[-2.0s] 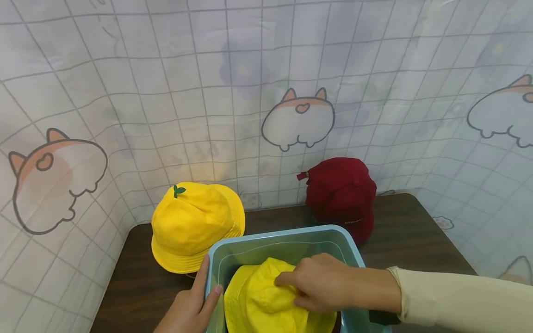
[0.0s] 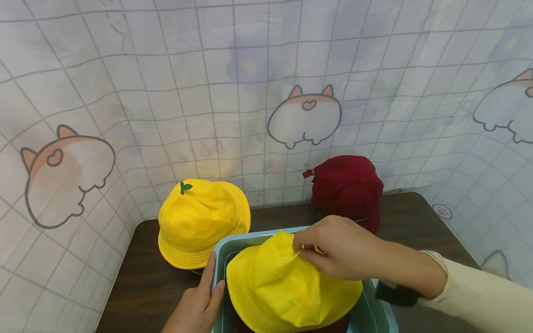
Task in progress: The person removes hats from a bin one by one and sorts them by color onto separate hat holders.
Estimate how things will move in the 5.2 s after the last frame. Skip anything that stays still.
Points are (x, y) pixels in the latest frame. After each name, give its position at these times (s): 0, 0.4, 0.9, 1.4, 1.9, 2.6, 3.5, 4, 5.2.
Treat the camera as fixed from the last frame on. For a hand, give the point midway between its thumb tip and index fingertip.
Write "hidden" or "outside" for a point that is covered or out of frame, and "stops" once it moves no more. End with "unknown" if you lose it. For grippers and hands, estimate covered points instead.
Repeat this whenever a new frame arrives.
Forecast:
plain yellow bucket hat: (290, 281) (281, 263) (247, 223) (208, 189) (187, 188) (185, 211) (194, 217) stops
left hand: (222, 261) (223, 261) (223, 265) (222, 261) (222, 262) (222, 262) (218, 258) (148, 227) (156, 226)
right hand: (299, 254) (289, 227) (255, 184) (217, 147) (193, 148) (186, 173) (195, 177) (240, 175) (244, 206)

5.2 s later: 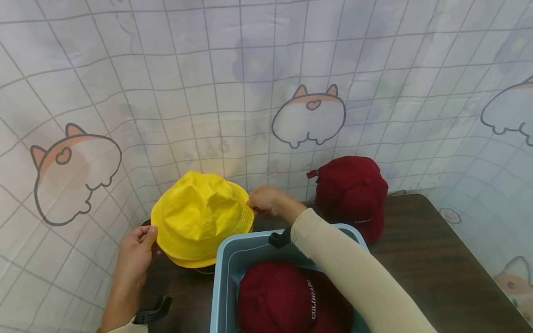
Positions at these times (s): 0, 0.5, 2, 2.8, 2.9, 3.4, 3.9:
left hand: (161, 224) (165, 227) (184, 255) (182, 254) (182, 254) (159, 231) (160, 207)
right hand: (248, 206) (248, 209) (232, 184) (238, 188) (237, 188) (242, 188) (248, 208)

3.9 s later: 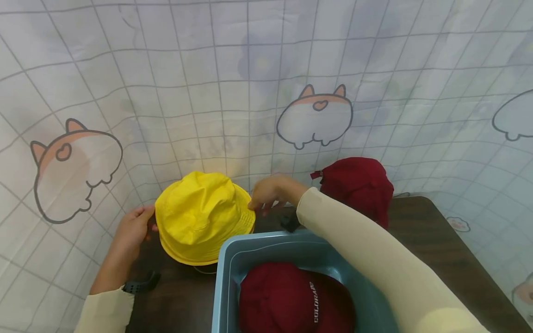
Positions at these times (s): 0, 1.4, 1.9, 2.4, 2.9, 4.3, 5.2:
dark red baseball cap with white lettering: (293, 300) (293, 300) (293, 300) (293, 300) (293, 300) (282, 325) (288, 304)
left hand: (162, 206) (158, 212) (152, 213) (209, 253) (228, 267) stops
right hand: (251, 209) (254, 197) (256, 194) (256, 238) (257, 277) (267, 296) (287, 271)

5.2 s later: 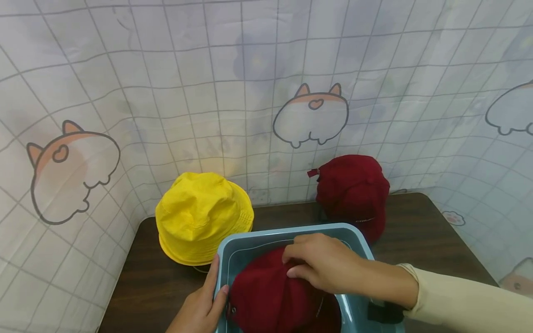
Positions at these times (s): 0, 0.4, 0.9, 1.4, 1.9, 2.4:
dark red baseball cap with white lettering: (281, 296) (282, 291) (287, 276) (299, 221) (331, 163) (370, 142)
right hand: (285, 268) (290, 258) (302, 239) (325, 186) (363, 121) (398, 98)

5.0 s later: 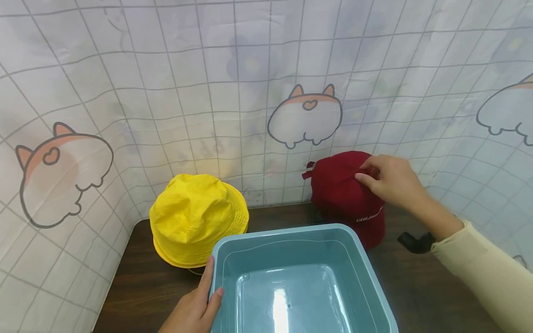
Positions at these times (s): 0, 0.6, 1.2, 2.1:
left hand: (221, 267) (235, 242) (294, 188) (324, 178)
right hand: (354, 174) (383, 162) (386, 200) (371, 227)

